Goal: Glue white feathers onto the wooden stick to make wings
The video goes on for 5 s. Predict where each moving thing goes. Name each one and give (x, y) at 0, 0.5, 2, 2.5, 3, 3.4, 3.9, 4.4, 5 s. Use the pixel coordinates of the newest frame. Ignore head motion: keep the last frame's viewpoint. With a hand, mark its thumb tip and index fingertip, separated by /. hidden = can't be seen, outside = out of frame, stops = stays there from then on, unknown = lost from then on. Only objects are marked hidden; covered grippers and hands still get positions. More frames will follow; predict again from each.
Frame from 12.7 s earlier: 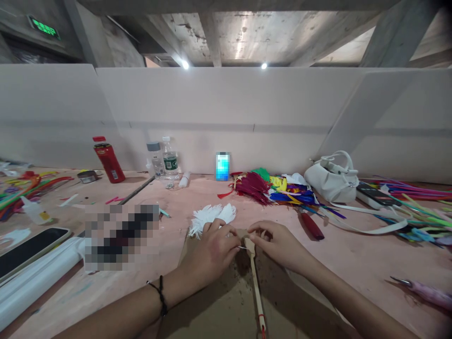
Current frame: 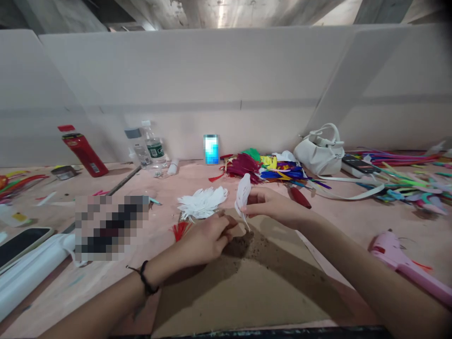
wooden stick with red tassel: hidden (230, 239) (238, 229) (229, 210) (232, 211) (232, 211) (231, 211) (232, 245) (239, 249)
single white feather: (243, 195) (235, 207) (227, 199) (203, 187) (201, 192) (199, 194) (197, 198) (196, 209) (197, 218)
right hand: (240, 211)/(239, 209) (232, 224)/(229, 222) (232, 209)/(230, 212) (228, 216)/(229, 211) (227, 216)/(229, 214) (227, 215)/(229, 214) (227, 214)/(228, 216) (231, 214)/(233, 211) (231, 219)/(230, 215)

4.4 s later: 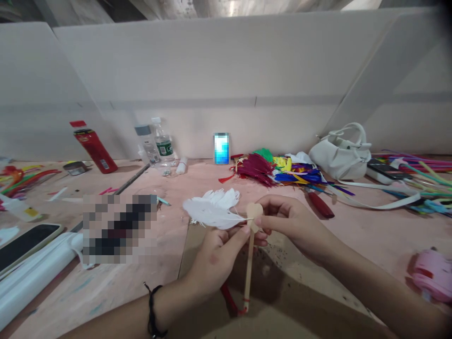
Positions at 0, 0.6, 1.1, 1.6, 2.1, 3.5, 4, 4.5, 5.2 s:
wooden stick with red tassel: (251, 256) (260, 263) (261, 263) (260, 263) (260, 263) (264, 265) (265, 262) (266, 262) (263, 267)
single white feather: (212, 214) (212, 224) (213, 223) (211, 222) (211, 222) (214, 220) stops
left hand: (254, 227)/(265, 233) (251, 226)/(257, 237) (250, 225)/(259, 240) (251, 226)/(249, 246) (251, 227)/(251, 246) (251, 228)/(255, 244) (248, 226)/(249, 244) (249, 224)/(249, 230) (256, 231)/(256, 236)
right hand: (252, 222)/(254, 219) (252, 228)/(251, 224) (251, 228)/(249, 223) (250, 229)/(249, 226) (250, 232)/(247, 228) (250, 234)/(246, 228) (258, 232)/(251, 225) (260, 231)/(251, 223) (252, 235)/(245, 226)

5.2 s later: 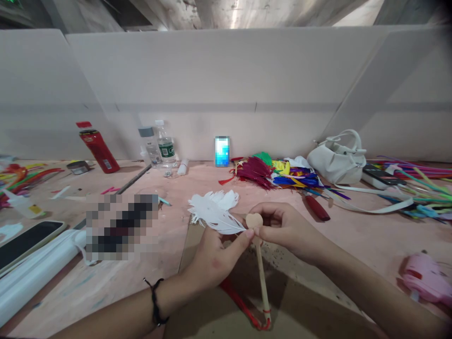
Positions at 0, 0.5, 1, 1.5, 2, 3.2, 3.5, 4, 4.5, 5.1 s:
wooden stick with red tassel: (260, 264) (257, 262) (262, 252) (267, 245) (266, 248) (257, 260) (258, 257) (253, 247) (246, 236) (252, 243)
single white feather: (217, 217) (218, 211) (222, 214) (233, 203) (229, 203) (216, 219) (217, 216) (225, 194) (266, 189) (286, 202)
left hand: (254, 229)/(253, 234) (251, 225)/(252, 236) (232, 207)/(232, 227) (215, 197)/(216, 213) (234, 208)/(234, 223) (249, 226)/(249, 233) (246, 224)/(248, 232) (259, 237)/(263, 247) (259, 231)/(247, 233) (263, 242)/(258, 242)
right hand: (250, 233)/(244, 225) (250, 230)/(244, 223) (259, 222)/(253, 216) (261, 211)/(257, 209) (259, 218)/(258, 215) (249, 231)/(248, 227) (252, 229)/(251, 227) (253, 214)/(253, 213) (253, 213)/(249, 203) (247, 215)/(252, 219)

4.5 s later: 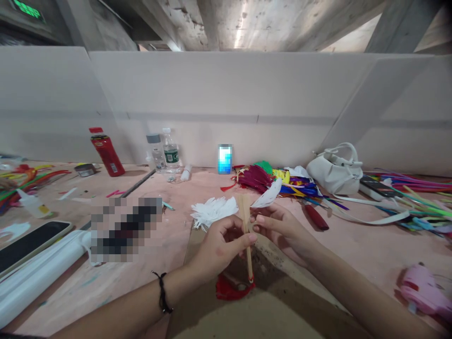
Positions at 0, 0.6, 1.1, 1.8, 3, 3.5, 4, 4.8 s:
wooden stick with red tassel: (248, 240) (253, 248) (255, 252) (251, 252) (269, 232) (271, 232) (273, 259) (272, 258)
single white feather: (268, 196) (286, 209) (278, 206) (286, 209) (250, 183) (257, 185) (240, 223) (243, 224)
left hand: (261, 236)/(249, 238) (264, 247)/(259, 247) (265, 251)/(263, 247) (259, 246)/(254, 254) (278, 271)/(268, 275) (285, 296)/(280, 251) unknown
right hand: (255, 219)/(251, 209) (250, 220)/(255, 224) (249, 223)/(253, 229) (250, 219)/(258, 225) (271, 198)/(274, 204) (269, 196)/(274, 200) (260, 220)/(264, 218) (263, 209)/(264, 224)

